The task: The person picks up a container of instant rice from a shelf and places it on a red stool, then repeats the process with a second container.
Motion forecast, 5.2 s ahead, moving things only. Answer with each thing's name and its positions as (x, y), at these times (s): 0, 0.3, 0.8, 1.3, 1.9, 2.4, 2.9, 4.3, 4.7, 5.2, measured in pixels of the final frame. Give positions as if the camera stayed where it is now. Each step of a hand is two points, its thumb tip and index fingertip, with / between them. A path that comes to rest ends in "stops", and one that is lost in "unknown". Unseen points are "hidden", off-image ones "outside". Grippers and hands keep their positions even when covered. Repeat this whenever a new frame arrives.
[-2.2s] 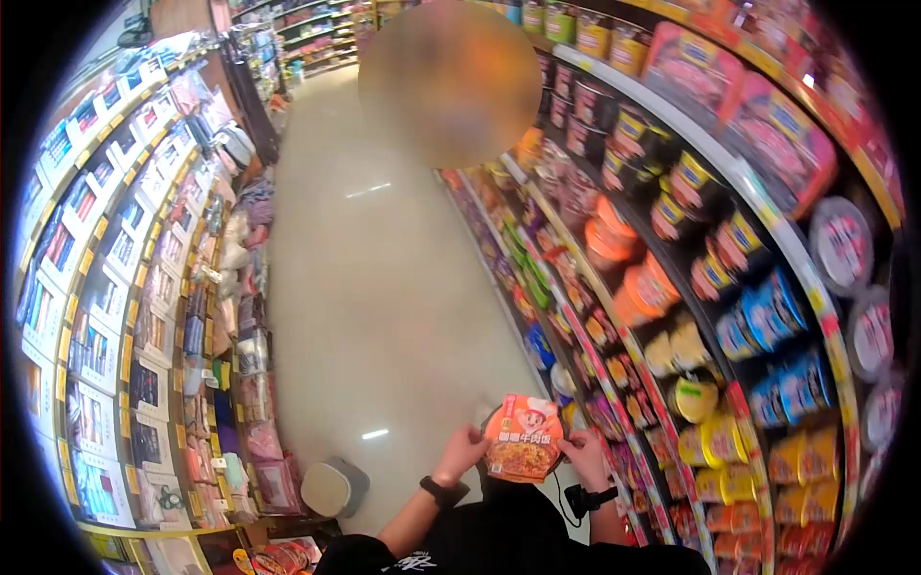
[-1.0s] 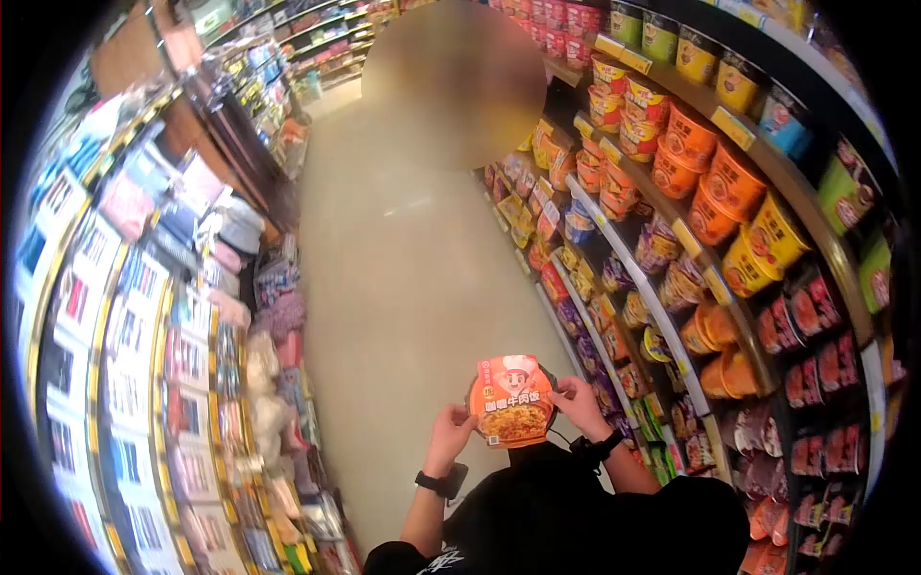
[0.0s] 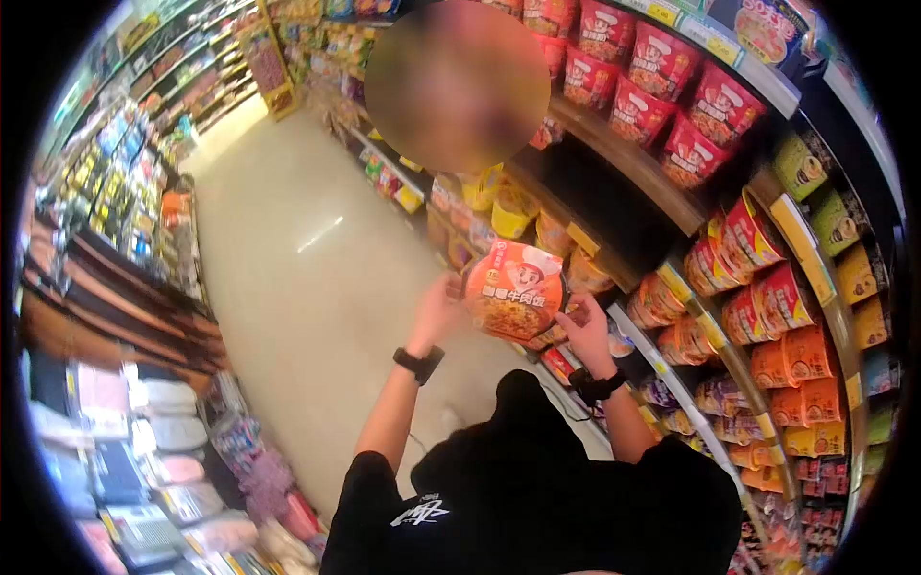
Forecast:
orange instant rice container: (514, 292) (518, 187) (526, 142) (523, 145) (518, 147) (512, 140) hidden hidden hidden hidden
left hand: (476, 298)/(462, 286) (482, 181)/(473, 173) (498, 123)/(492, 117) (493, 123)/(487, 117) (493, 123)/(493, 117) (484, 257)/(485, 257) (524, 353)/(520, 353) (698, 561)/(694, 558) (710, 570)/(707, 569) outside
right hand: (559, 319)/(569, 308) (556, 202)/(566, 195) (552, 150)/(562, 143) (543, 148)/(553, 147) (542, 152)/(551, 145) (544, 334)/(552, 331) (482, 487)/(484, 490) outside outside outside

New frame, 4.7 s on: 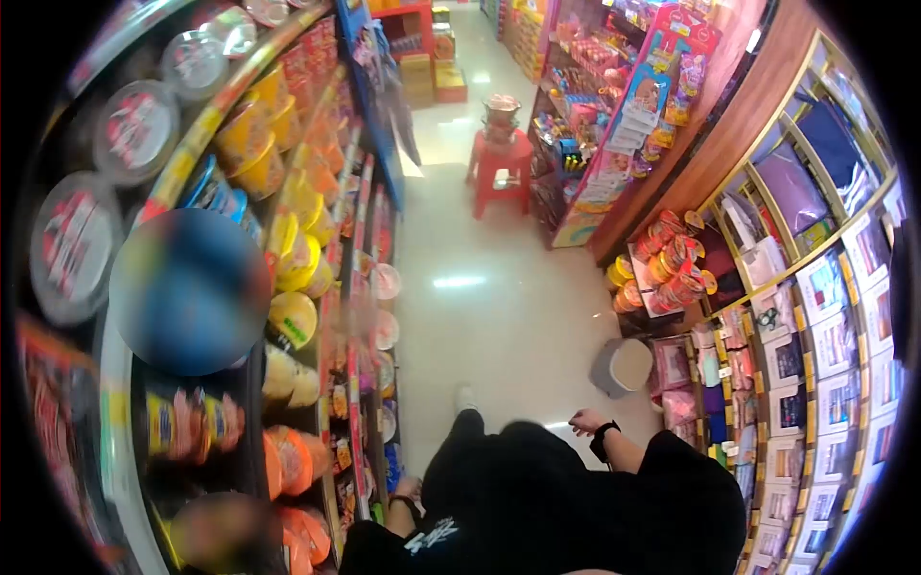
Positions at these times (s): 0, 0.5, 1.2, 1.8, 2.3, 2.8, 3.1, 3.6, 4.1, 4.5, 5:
red instant rice container: (501, 106) (501, 106) (501, 106) (505, 101) (556, 165) (587, 299) (604, 414) (574, 574) outside outside hidden
left hand: (423, 475)/(426, 480) (417, 303)/(418, 310) (466, 113)/(466, 116) (490, 96)/(488, 95) (549, 150)/(550, 148) (598, 275)/(608, 275) (625, 395)/(632, 392) (603, 566)/(610, 566) outside outside unknown
right hand: (571, 419)/(572, 420) (566, 327)/(567, 334) (524, 125)/(527, 128) (518, 103)/(520, 107) (565, 165)/(561, 180) (579, 315)/(572, 322) (593, 431)/(582, 434) outside outside outside unknown

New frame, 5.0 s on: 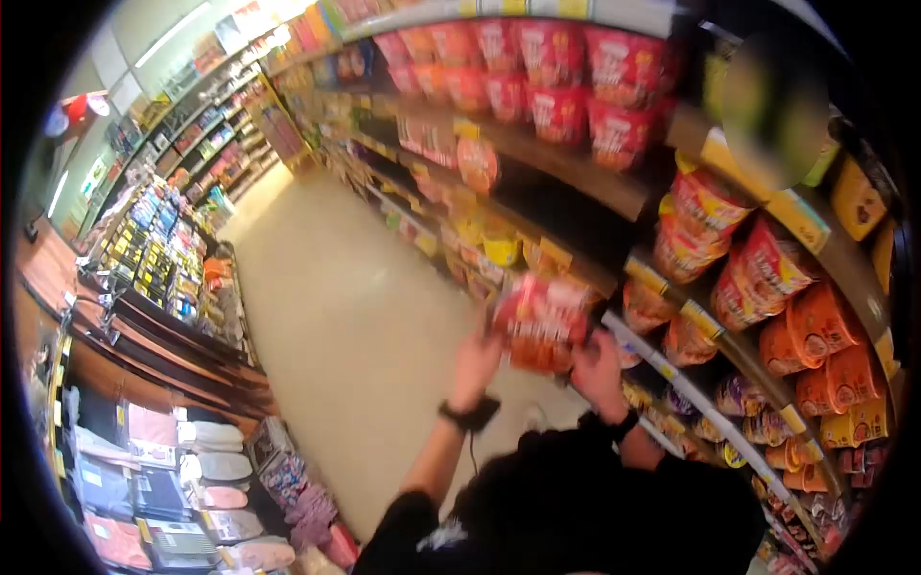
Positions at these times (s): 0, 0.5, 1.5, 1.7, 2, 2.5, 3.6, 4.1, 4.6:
red instant rice container: (544, 323) (552, 199) (545, 178) (539, 177) hidden hidden hidden hidden hidden
left hand: (500, 330)/(487, 302) (527, 192)/(526, 169) (539, 187)/(547, 177) (543, 202)/(551, 195) (574, 327)/(577, 330) (573, 419)/(567, 418) (716, 547)/(711, 545) outside unknown
right hand: (581, 341)/(588, 328) (582, 217)/(589, 211) (580, 191)/(588, 184) (559, 213)/(569, 208) (556, 367)/(563, 367) outside outside unknown

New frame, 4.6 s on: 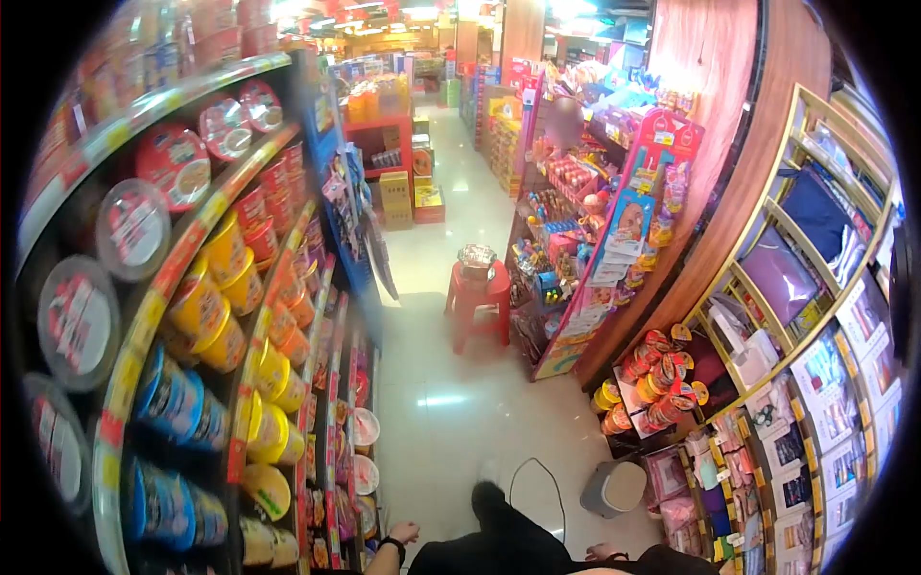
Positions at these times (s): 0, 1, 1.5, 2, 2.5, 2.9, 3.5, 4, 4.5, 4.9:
red instant rice container: (476, 259) (476, 259) (476, 259) (477, 261) (478, 256) (471, 258) (480, 308) (559, 417) (621, 547) outside
left hand: (416, 528)/(417, 531) (408, 336)/(409, 343) (430, 271)/(429, 277) (466, 257)/(464, 262) (465, 247)/(464, 252) (457, 261)/(456, 268) (468, 302)/(461, 308) (550, 399)/(546, 397) (633, 528)/(635, 519) outside
right hand: (586, 546)/(583, 551) (517, 338)/(520, 342) (498, 284)/(506, 288) (487, 257)/(493, 261) (488, 257)/(496, 264) (478, 256)/(488, 265) (489, 309)/(501, 319) (565, 427)/(567, 443) (610, 564)/(598, 574) outside

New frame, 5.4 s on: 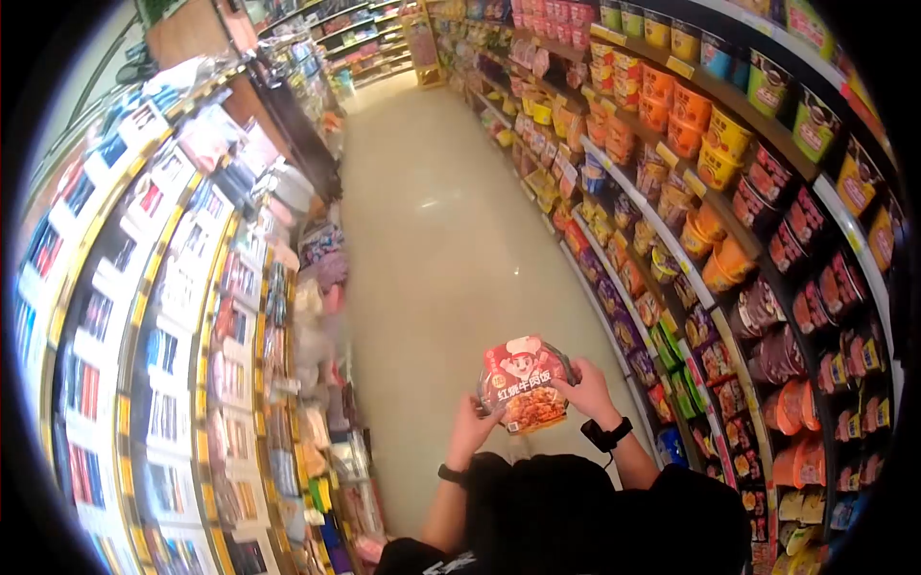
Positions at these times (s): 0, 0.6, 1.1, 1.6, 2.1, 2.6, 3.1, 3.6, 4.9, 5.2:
red instant rice container: (525, 384) (443, 216) (500, 115) (556, 81) (567, 73) (568, 75) (574, 75) (580, 76) hidden hidden
left hand: (503, 416)/(482, 407) (426, 236)/(416, 230) (483, 123)/(480, 119) (542, 81)/(542, 79) (562, 75)/(569, 75) (560, 74)/(570, 78) (576, 80)/(579, 80) (570, 78)/(576, 81) (630, 335)/(627, 339) (605, 409)/(595, 413)
right hand: (556, 388)/(568, 376) (467, 215)/(473, 215) (508, 120)/(515, 120) (558, 89)/(574, 92) (571, 73)/(577, 74) (572, 79)/(583, 80) (585, 79)/(593, 82) (556, 94)/(570, 97) (494, 333)/(494, 337) (542, 421)/(545, 424)

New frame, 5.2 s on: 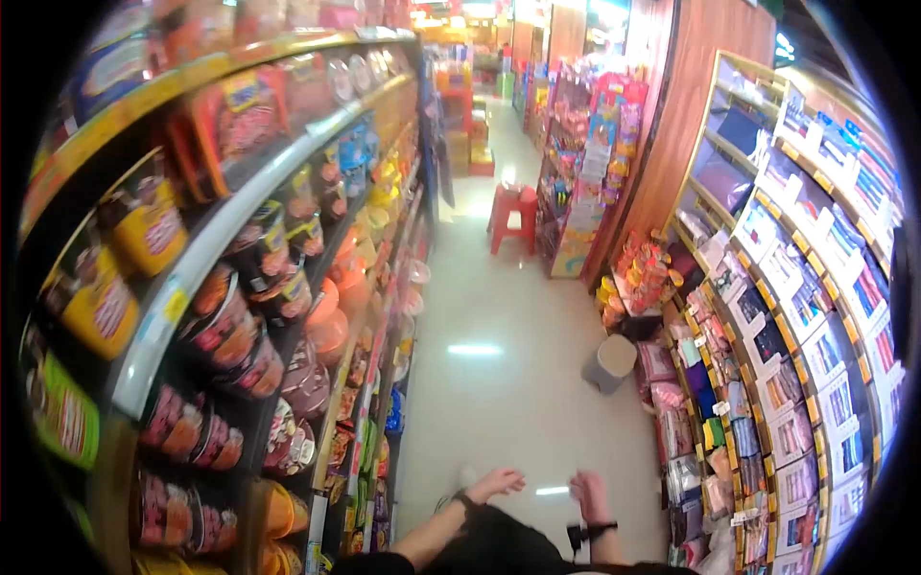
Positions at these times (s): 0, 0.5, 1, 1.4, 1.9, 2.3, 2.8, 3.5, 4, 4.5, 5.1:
left hand: (519, 473)/(522, 474) (514, 282)/(517, 286) (515, 196)/(519, 201) (540, 174)/(541, 179) (526, 143)/(527, 147) (516, 132)/(518, 135) (499, 92)/(501, 93) (501, 80)/(503, 82) (511, 91)/(513, 93) (516, 103)/(518, 105) (506, 162)/(502, 169)
right hand: (586, 477)/(580, 475) (504, 219)/(499, 218) (516, 153)/(515, 153) (552, 144)/(550, 144) (536, 124)/(533, 123) (520, 113)/(518, 114) (499, 112)/(502, 111) (491, 102)/(494, 101) (499, 108)/(501, 109) (504, 114)/(504, 117) (527, 178)/(530, 184)

